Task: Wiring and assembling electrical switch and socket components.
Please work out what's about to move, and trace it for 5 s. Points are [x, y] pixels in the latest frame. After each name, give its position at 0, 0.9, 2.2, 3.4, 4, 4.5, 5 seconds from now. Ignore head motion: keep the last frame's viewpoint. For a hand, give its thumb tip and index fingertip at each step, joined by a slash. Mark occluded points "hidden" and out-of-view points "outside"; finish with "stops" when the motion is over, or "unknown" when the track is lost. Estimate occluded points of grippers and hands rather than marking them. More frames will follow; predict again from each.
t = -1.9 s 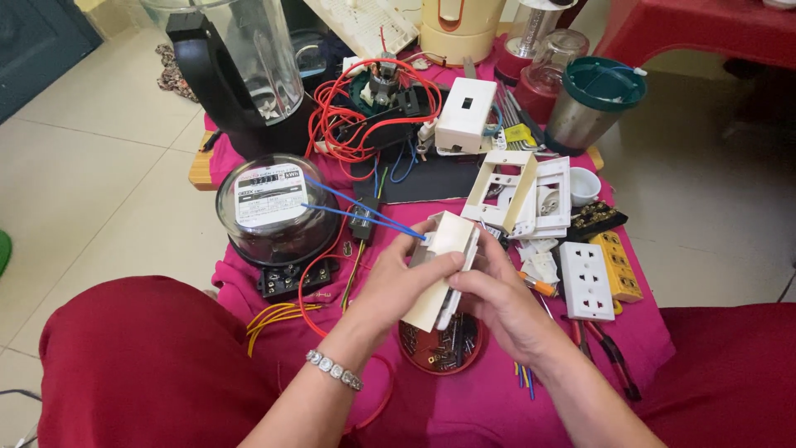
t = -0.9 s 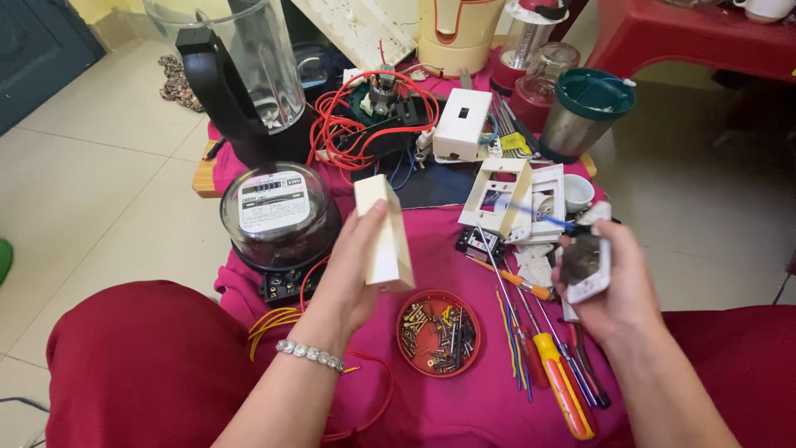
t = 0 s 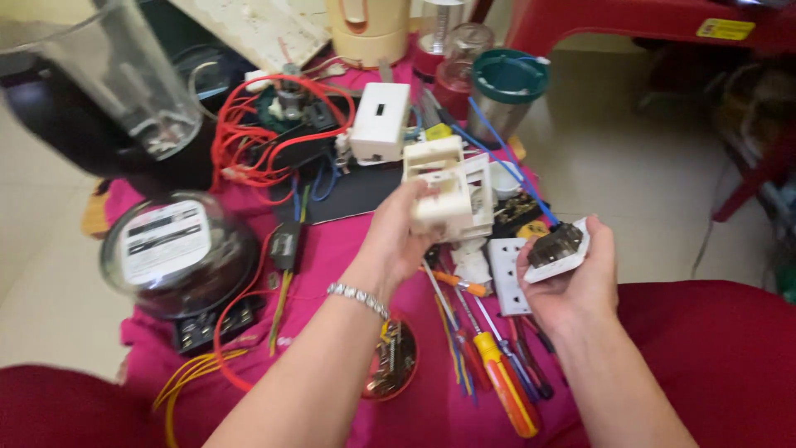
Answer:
cream plastic mounting box: [438, 187] [416, 162] [496, 176] stops
white socket faceplate with dark terminal block: [556, 250] [530, 283] [425, 350] [375, 296] [388, 284] [382, 280] [381, 278]
blue wire piece: [504, 168] [457, 191] [444, 249] [315, 220] [327, 209] [318, 206] [326, 211]
blue wire piece: [510, 154] [469, 181] [459, 243] [321, 219] [332, 209] [323, 206] [331, 211]
large screwdriver with yellow and red handle: [485, 343] [485, 343] [485, 343] [485, 343] [485, 343] [485, 343] [498, 429]
left hand: [435, 185]/[429, 179] [414, 150]/[387, 140] [390, 316]/[403, 311] [368, 318]/[347, 281] [367, 306]/[352, 274] [351, 296]/[347, 269] [350, 295]/[343, 270]
right hand: [597, 214]/[568, 231] [565, 245]/[539, 256] [444, 316]/[433, 319] [499, 362]/[497, 361] [544, 341]/[535, 329] [533, 344]/[533, 334] [510, 332]/[523, 323]

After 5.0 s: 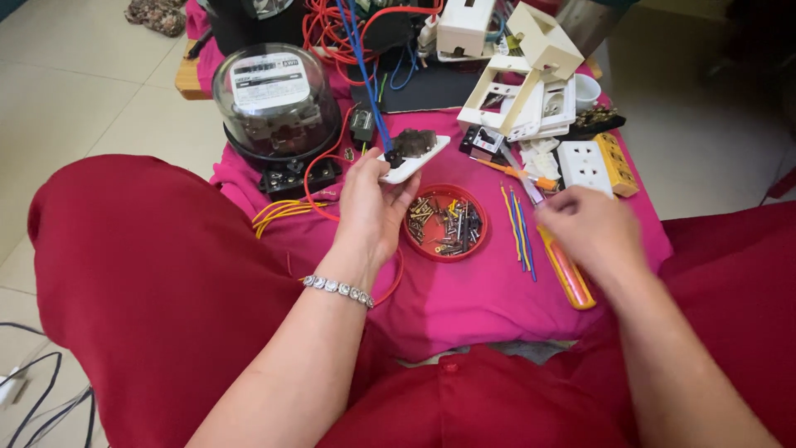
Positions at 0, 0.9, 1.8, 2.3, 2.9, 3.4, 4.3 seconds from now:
white socket faceplate with dark terminal block: [413, 154] [413, 151] [433, 161] stops
blue wire piece: [363, 72] [352, 77] [389, 75] [396, 69] [403, 61] [391, 66] [384, 63]
blue wire piece: [368, 72] [356, 76] [394, 75] [401, 69] [410, 61] [396, 66] [389, 63]
small orange tester screwdriver: [517, 173] [501, 178] [455, 185] [460, 189] [461, 190] [456, 190] [458, 184]
large screwdriver with yellow and red handle: [549, 234] [547, 141] [571, 192] stops
left hand: [383, 163]/[373, 148] [377, 153]/[380, 147] [406, 152]/[404, 154] [415, 157]/[412, 159] [419, 155]/[414, 159] [413, 156]/[410, 156] [403, 156]/[409, 158]
right hand: [539, 215]/[551, 212] [510, 184]/[516, 175] [471, 197]/[458, 179] [479, 199]/[465, 186] [478, 198]/[463, 185] [472, 198]/[462, 185] [470, 198]/[459, 179]

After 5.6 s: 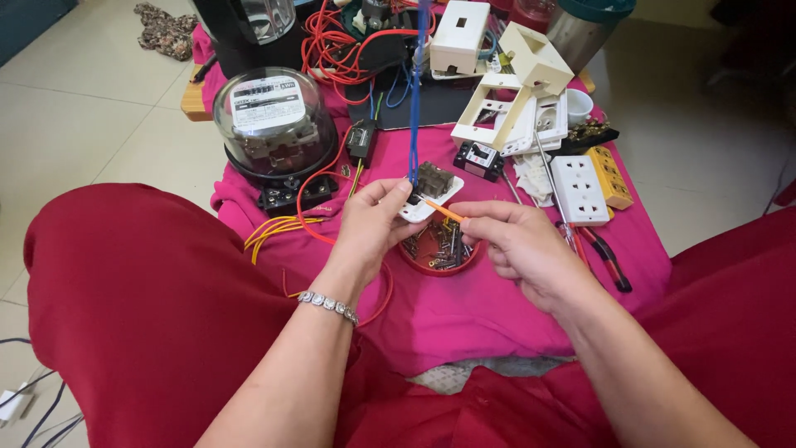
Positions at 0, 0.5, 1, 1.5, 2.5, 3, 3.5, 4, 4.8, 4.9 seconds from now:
blue wire piece: [413, 106] [422, 103] [394, 100] [385, 100] [404, 99] stops
blue wire piece: [418, 106] [427, 103] [399, 100] [389, 100] [408, 99] stops
left hand: [404, 183]/[409, 184] [404, 186]/[409, 188] [398, 181]/[404, 182] [414, 195]/[410, 176] stops
right hand: [465, 224]/[454, 205] [465, 235]/[451, 216] [456, 233]/[440, 213] [460, 220]/[451, 200] [459, 231]/[445, 213] [462, 225]/[451, 208] stops

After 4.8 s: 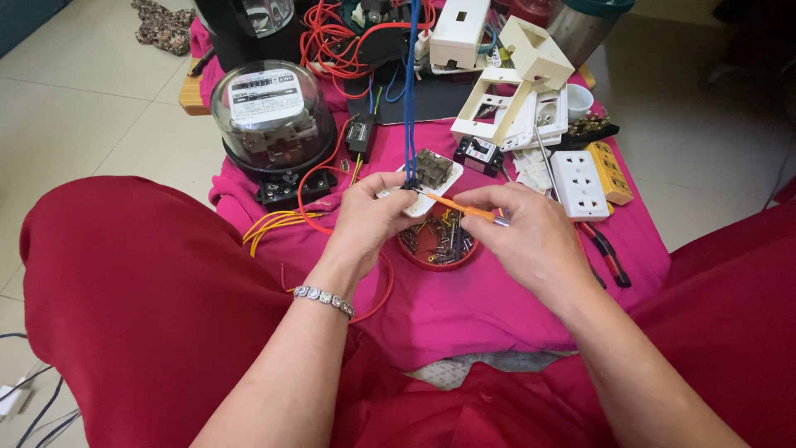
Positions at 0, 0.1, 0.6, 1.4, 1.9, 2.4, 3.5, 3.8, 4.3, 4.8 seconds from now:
blue wire piece: [408, 95] [407, 94] [405, 94] [406, 96] [404, 93] [379, 92] [370, 96] [363, 97] [337, 101] [343, 105]
blue wire piece: [413, 95] [412, 94] [410, 94] [411, 96] [409, 93] [388, 92] [377, 95] [372, 94] [344, 98] [349, 101]
right hand: [469, 225]/[460, 203] [469, 222]/[457, 204] [471, 220]/[458, 206] [473, 222]/[457, 202] [473, 225]/[464, 199] [471, 212]/[466, 200] [476, 205]/[464, 199] [478, 205]/[464, 199] [473, 205]/[462, 199] [470, 210]/[460, 200]

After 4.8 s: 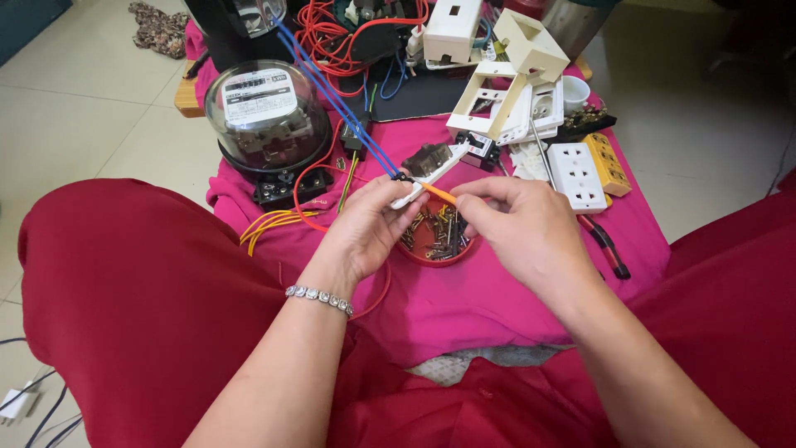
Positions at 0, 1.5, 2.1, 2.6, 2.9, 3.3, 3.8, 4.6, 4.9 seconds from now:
blue wire piece: [336, 105] [367, 95] [369, 96] [370, 97] [377, 96] [383, 96] [397, 95] [392, 95] [387, 96]
blue wire piece: [342, 101] [376, 94] [378, 96] [377, 96] [382, 96] [390, 96] [402, 95] [396, 95] [391, 95]

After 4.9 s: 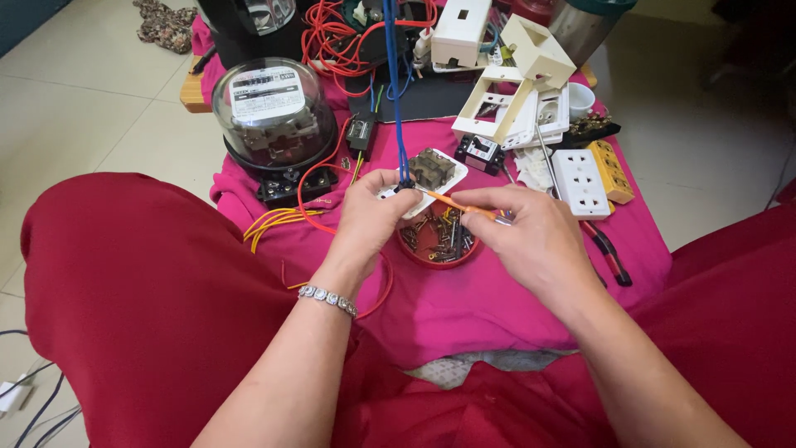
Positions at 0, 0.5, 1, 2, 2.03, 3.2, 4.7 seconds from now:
white socket faceplate with dark terminal block: [429, 178] [431, 178] [433, 179] [448, 209] [448, 209] [430, 182] [425, 183]
blue wire piece: [396, 97] [398, 97] [403, 98] [473, 105] [473, 105] [532, 256] [537, 275]
blue wire piece: [399, 97] [401, 97] [406, 98] [466, 102] [466, 101] [410, 94] [519, 219]
small orange tester screwdriver: [464, 207] [464, 209] [465, 211] [487, 146] [490, 143] [529, 188] [523, 186]
left hand: [421, 198]/[412, 181] [423, 198]/[413, 181] [423, 199]/[414, 183] [456, 201]/[449, 194] [455, 202]/[448, 194] [425, 176]/[418, 174] [420, 179]/[414, 178]
right hand: [474, 223]/[458, 200] [468, 228]/[458, 203] [458, 233]/[456, 208] [453, 157]/[461, 152] [455, 152]/[463, 147] [519, 217]/[518, 207] [515, 206]/[518, 198]

